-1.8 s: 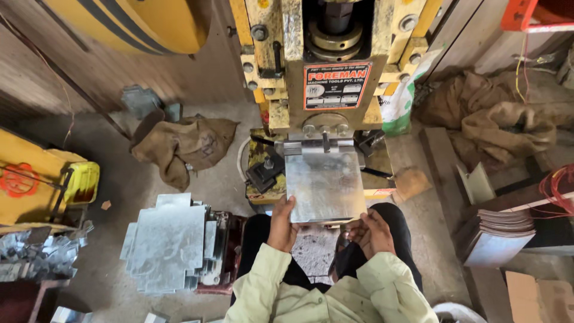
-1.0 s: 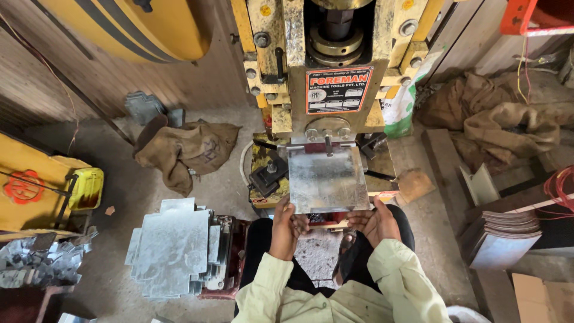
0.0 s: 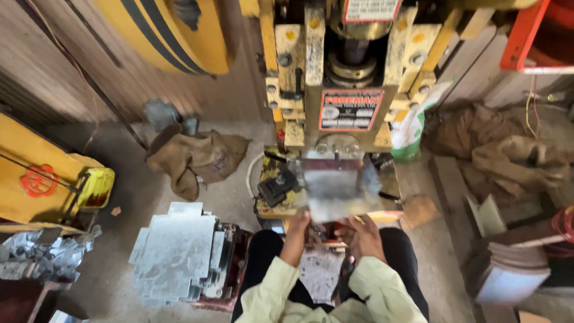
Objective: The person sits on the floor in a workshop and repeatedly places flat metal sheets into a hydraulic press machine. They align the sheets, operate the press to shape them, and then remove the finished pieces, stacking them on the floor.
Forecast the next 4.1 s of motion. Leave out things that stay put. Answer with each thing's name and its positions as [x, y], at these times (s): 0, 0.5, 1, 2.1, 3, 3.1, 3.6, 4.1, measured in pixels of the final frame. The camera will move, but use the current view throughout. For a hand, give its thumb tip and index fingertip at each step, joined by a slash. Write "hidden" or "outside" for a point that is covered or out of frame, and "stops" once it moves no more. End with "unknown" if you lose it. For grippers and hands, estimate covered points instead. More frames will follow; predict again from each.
notched galvanized metal sheet: [335, 188] [327, 192] [329, 192] [332, 214] [330, 181] [328, 177] [329, 199] [249, 255]
left hand: [305, 215]/[310, 209] [306, 218]/[303, 203] [310, 235]/[314, 224] [273, 210]/[300, 218] [306, 198]/[293, 181] [305, 196]/[286, 182] [303, 228]/[290, 206] [313, 266]/[306, 252]
right hand: [355, 220]/[351, 218] [343, 219]/[337, 227] [345, 218]/[341, 222] [362, 214]/[369, 200] [350, 199]/[365, 186] [349, 197]/[365, 187] [358, 211]/[362, 200] [282, 269]/[288, 240]

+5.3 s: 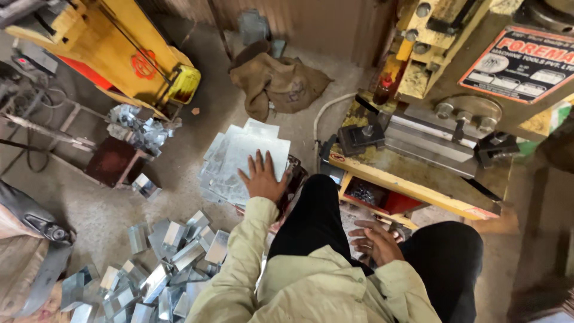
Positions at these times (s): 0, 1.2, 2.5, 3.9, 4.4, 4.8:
notched galvanized metal sheet: [249, 163] [242, 171] [288, 178] [423, 180] [434, 164] [443, 185]
left hand: [284, 171]/[263, 152] [259, 182]/[247, 185] [261, 176]/[255, 174] [369, 175]/[380, 175] [364, 165]/[390, 169] [388, 194]/[409, 192]
right hand: [368, 229]/[358, 224] [371, 228]/[360, 224] [370, 235]/[363, 226] [470, 205]/[459, 200] [496, 188]/[474, 180] [408, 238]/[403, 232]

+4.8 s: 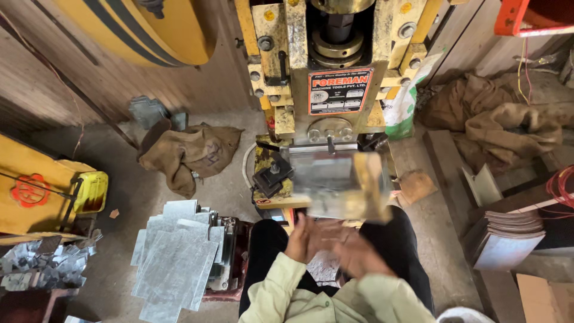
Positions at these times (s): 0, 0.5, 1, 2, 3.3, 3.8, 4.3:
notched galvanized metal sheet: [339, 186] [323, 188] [324, 184] [332, 177] [329, 159] [338, 197] [323, 179]
left hand: [302, 213]/[322, 202] [293, 213]/[293, 205] [290, 211]/[297, 203] [294, 204]/[308, 199] [317, 193]/[317, 194] [313, 202]/[317, 207] [302, 206]/[287, 188]
right hand: [340, 240]/[335, 237] [370, 210]/[370, 199] [367, 206]/[364, 193] [373, 182]/[368, 182] [343, 201]/[342, 191] [378, 189]/[355, 188] [342, 200]/[358, 174]

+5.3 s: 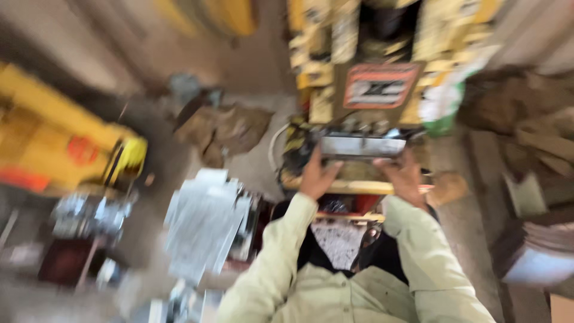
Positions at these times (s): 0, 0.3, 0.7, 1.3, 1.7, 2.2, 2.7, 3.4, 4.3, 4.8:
notched galvanized metal sheet: [362, 147] [343, 156] [315, 183] hidden hidden hidden hidden hidden hidden hidden
notched galvanized metal sheet: [203, 229] [203, 229] [203, 229] [203, 229] [182, 200] [301, 205] [357, 178] [351, 173] [343, 191] [349, 169]
left hand: [335, 164]/[316, 142] [315, 184]/[302, 153] [317, 227]/[315, 214] [239, 226]/[227, 204] [197, 222]/[194, 212] [267, 208]/[266, 199] [319, 198]/[313, 185] [317, 195]/[314, 182] [315, 199]/[318, 189] [316, 184]/[319, 188]
right hand: [376, 163]/[390, 143] [374, 179]/[378, 164] [347, 189]/[353, 180] [283, 231]/[270, 227] [309, 213]/[298, 209] [344, 218]/[335, 211] [387, 202]/[384, 191] [386, 198]/[383, 187] [365, 211]/[383, 192] [386, 193]/[393, 179]

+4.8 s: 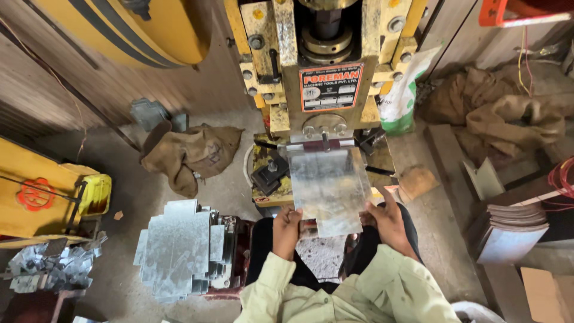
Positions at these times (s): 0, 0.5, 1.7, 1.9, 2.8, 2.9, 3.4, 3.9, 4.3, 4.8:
notched galvanized metal sheet: [328, 188] [329, 186] [329, 178] [328, 179] [330, 172] [333, 164] [337, 170] [327, 173] [327, 173] [328, 164]
left hand: [299, 209]/[303, 212] [290, 203]/[299, 199] [309, 198]/[304, 188] [296, 200]/[300, 198] [273, 200]/[291, 191] [273, 201]/[295, 192] [298, 194]/[308, 190] [301, 198]/[296, 182] [316, 225]/[324, 218] [321, 178]/[325, 189]
right hand: [369, 205]/[373, 191] [375, 194]/[365, 188] [369, 218]/[362, 210] [376, 199]/[381, 184] [384, 188]/[369, 195] [383, 179]/[368, 186] [356, 191]/[356, 184] [335, 199]/[330, 202] [334, 199]/[332, 200] [355, 199]/[341, 203]

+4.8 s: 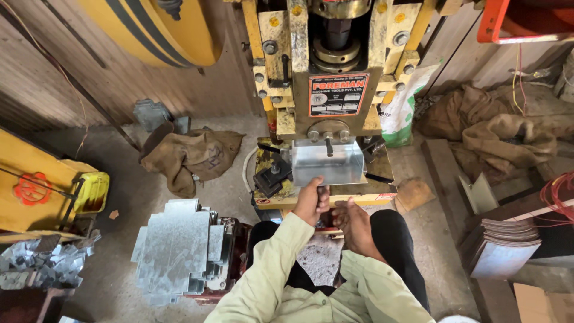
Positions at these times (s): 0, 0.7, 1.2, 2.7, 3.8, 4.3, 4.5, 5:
notched galvanized metal sheet: [328, 164] [333, 173] [327, 163] outside hidden hidden hidden hidden
notched galvanized metal sheet: [177, 247] [177, 247] [177, 247] [177, 247] [232, 233] [310, 211] [321, 206] [328, 187]
left hand: [321, 178]/[325, 189] [290, 196]/[298, 182] [301, 185]/[290, 170] [252, 225]/[238, 219] [192, 247]/[194, 243] [270, 220]/[273, 214] [284, 220]/[286, 213] [294, 207]/[293, 192]
right hand: [353, 200]/[338, 204] [357, 188]/[372, 173] [345, 186]/[362, 167] [230, 302]/[223, 308] [310, 255]/[302, 254] [344, 237]/[339, 225] [358, 231]/[350, 221] [366, 202]/[365, 188]

